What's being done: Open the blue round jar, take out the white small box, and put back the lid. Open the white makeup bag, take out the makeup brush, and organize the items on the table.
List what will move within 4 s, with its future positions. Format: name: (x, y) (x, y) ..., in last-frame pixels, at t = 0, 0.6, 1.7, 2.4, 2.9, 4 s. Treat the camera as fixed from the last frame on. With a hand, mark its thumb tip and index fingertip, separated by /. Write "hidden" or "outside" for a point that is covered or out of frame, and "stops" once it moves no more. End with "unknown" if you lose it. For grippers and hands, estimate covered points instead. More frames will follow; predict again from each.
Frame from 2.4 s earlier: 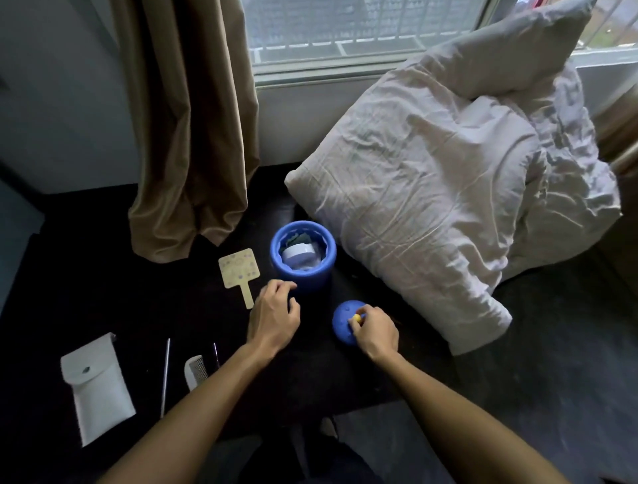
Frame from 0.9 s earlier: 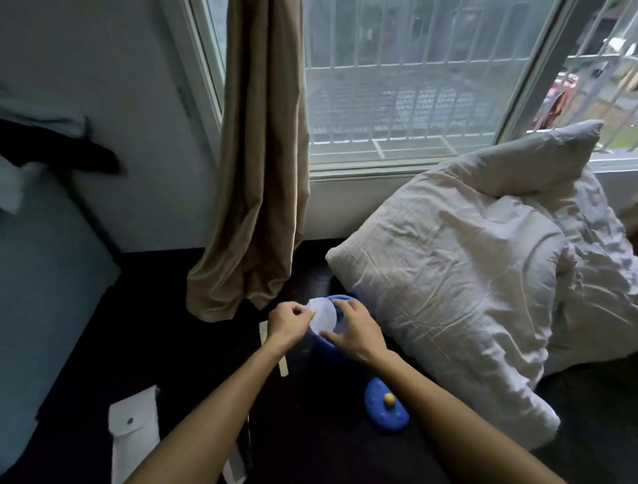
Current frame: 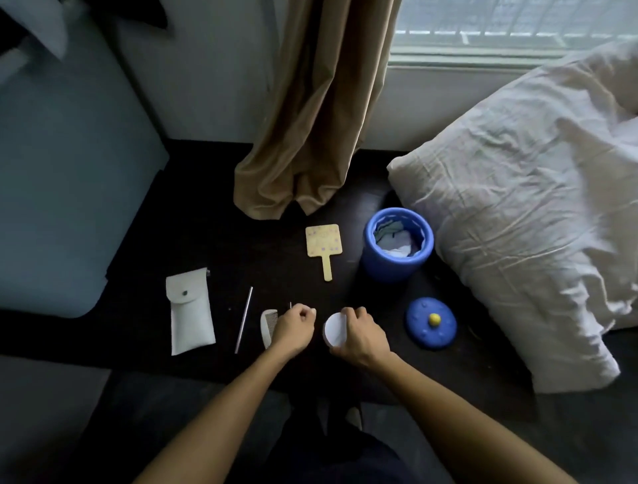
blue jar lid with yellow knob: (432, 322) (433, 311) (400, 229) (403, 225) (399, 234) (399, 234)
left hand: (312, 308)/(313, 314) (373, 310)/(373, 307) (379, 246)/(382, 246) (346, 243)/(348, 243) (214, 298)/(213, 293) (168, 312)/(161, 299)
right hand: (328, 348)/(344, 311) (409, 317)/(414, 305) (415, 227)/(419, 228) (378, 238)/(379, 223) (267, 290)/(263, 283) (190, 313)/(179, 311)

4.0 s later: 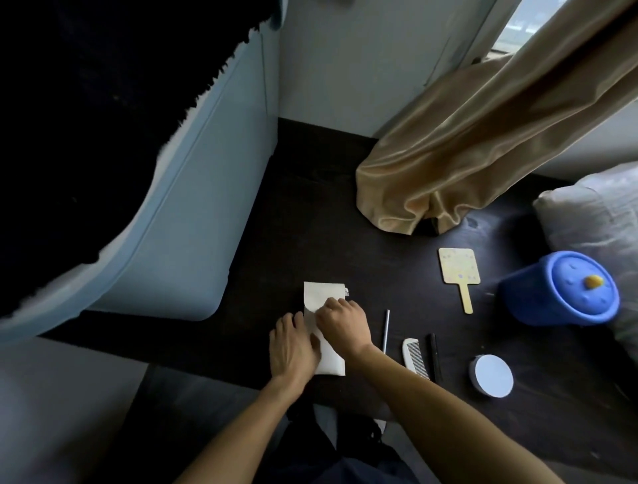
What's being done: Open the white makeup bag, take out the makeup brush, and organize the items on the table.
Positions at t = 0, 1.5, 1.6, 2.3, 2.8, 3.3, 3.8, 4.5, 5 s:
white makeup pouch with snap flap: (323, 328) (365, 332) (359, 331) (332, 318) (325, 318) (329, 320) (316, 325) (285, 340) (292, 336)
makeup brush: hidden hidden hidden hidden hidden (364, 274) (377, 273) (345, 343) (342, 356)
left hand: (313, 332)/(300, 314) (368, 370)/(344, 313) (364, 363)/(341, 309) (345, 355)/(325, 302) (334, 354)/(316, 301) (334, 362)/(316, 308) (327, 364)/(302, 312) (300, 375)/(265, 328) (309, 365)/(277, 316)
right hand: (334, 335)/(332, 335) (431, 283)/(435, 267) (410, 302)/(410, 293) (359, 297)/(362, 305) (362, 285)/(356, 291) (369, 275)/(373, 280) (395, 263)/(388, 270) (348, 328)/(350, 338) (345, 300)/(349, 296)

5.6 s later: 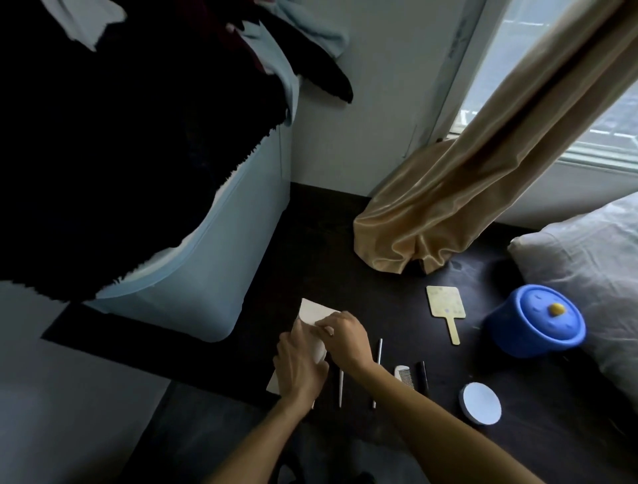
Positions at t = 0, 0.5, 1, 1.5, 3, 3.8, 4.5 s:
white makeup pouch with snap flap: (306, 341) (295, 354) (298, 366) (301, 366) (314, 375) stops
thin silver makeup pencil: (378, 367) (378, 367) (378, 367) (378, 367) (383, 371) (409, 298) (444, 289)
left hand: (327, 358)/(295, 319) (312, 367)/(290, 346) (299, 362)/(299, 364) (299, 364)/(302, 365) (364, 384)/(361, 361) (402, 326)/(408, 333) (420, 316)/(423, 322)
right hand: (316, 324)/(315, 329) (306, 351)/(297, 351) (309, 361)/(307, 358) (305, 366)/(303, 370) (381, 374)/(382, 381) (403, 314)/(398, 319) (450, 272)/(442, 279)

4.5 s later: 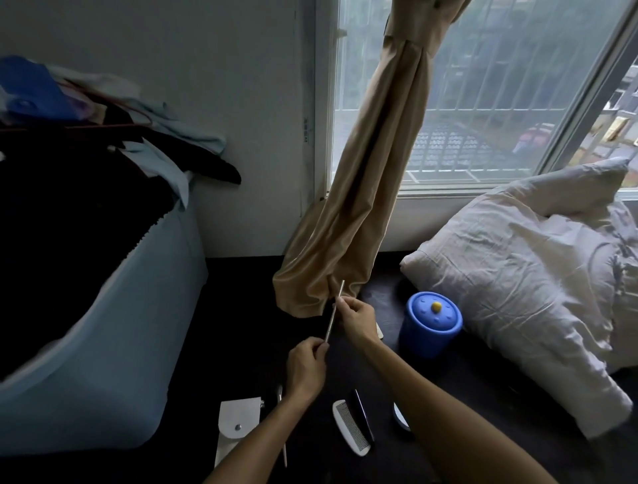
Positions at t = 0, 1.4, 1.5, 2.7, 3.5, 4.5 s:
thin silver makeup pencil: (334, 313) (333, 367) (326, 382) (314, 390) stops
small silver pencil cap: hidden (307, 408) (306, 408) (308, 420) stops
slim black lipstick: (364, 415) hidden hidden (359, 407) (362, 374) (363, 351)
left hand: (324, 343)/(329, 348) (307, 412)/(310, 418) (306, 412)/(309, 418) (322, 427)/(324, 429) (360, 395)/(356, 395) (359, 366)/(357, 373)
right hand: (336, 299)/(330, 306) (335, 372)/(331, 369) (331, 384)/(328, 379) (360, 429)/(360, 430) (363, 376)/(361, 375) (369, 338)/(366, 342)

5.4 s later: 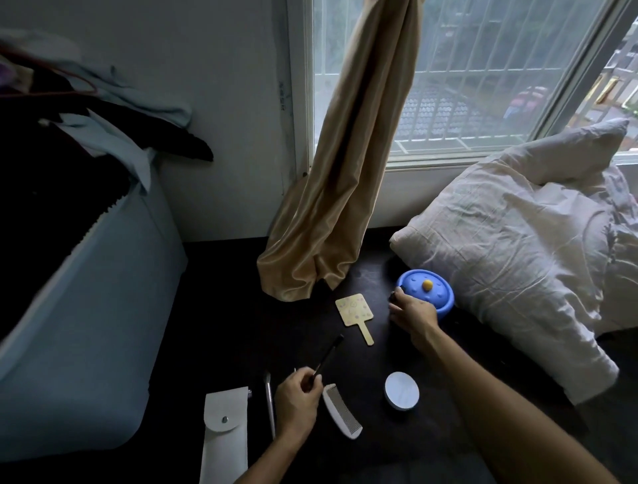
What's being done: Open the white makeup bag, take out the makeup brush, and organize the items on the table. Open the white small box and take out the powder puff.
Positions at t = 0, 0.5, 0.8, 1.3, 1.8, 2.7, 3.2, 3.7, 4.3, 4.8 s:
slim black lipstick: (326, 358) (340, 347) (343, 354) (340, 375) (362, 375) (360, 371) (361, 378) stops
black lipstick cap: (393, 297) (387, 331) (374, 380) (370, 400) (366, 404) stops
left hand: (320, 378)/(322, 388) (332, 370)/(331, 364) (340, 381)/(339, 379) (338, 404)/(339, 400) (357, 400)/(357, 396) (333, 405)/(337, 394) (333, 402)/(335, 393) (338, 395)/(340, 389) (341, 398)/(344, 389) (376, 428)/(381, 421)
right hand: (394, 291)/(392, 296) (380, 334)/(377, 339) (367, 385)/(375, 392) (365, 404)/(378, 398) (365, 389)/(362, 387) (357, 377)/(362, 375) (360, 384)/(366, 382) (359, 383)/(366, 382) (364, 388)/(374, 374) (391, 406)/(405, 374)

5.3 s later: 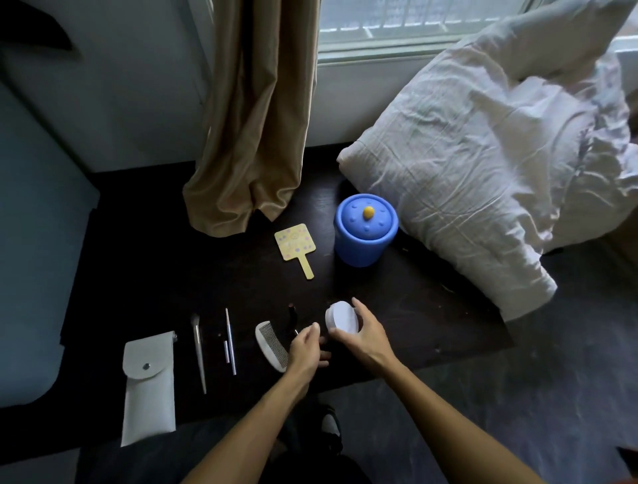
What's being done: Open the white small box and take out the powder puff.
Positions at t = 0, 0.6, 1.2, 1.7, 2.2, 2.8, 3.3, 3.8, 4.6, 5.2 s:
small round white compact box: (342, 318) (351, 339) (380, 320) (418, 313) (416, 301) (412, 295) (409, 292) (409, 299) (397, 311) (383, 320)
left hand: (316, 324)/(322, 323) (346, 322)/(369, 342) (373, 307)/(383, 313) (404, 301)/(413, 305) (406, 289)/(410, 291) (385, 277)/(405, 288) (386, 293)/(399, 287) (382, 297)/(395, 291) (373, 316)/(386, 309) (362, 328)/(367, 324)
right hand: (330, 330)/(354, 298) (340, 351)/(363, 313) (370, 328)/(378, 293) (409, 323)/(405, 289) (409, 310)/(407, 276) (407, 295)/(410, 259) (401, 291)/(410, 271) (404, 284)/(416, 259) (417, 285)/(408, 291) (400, 330)/(390, 325)

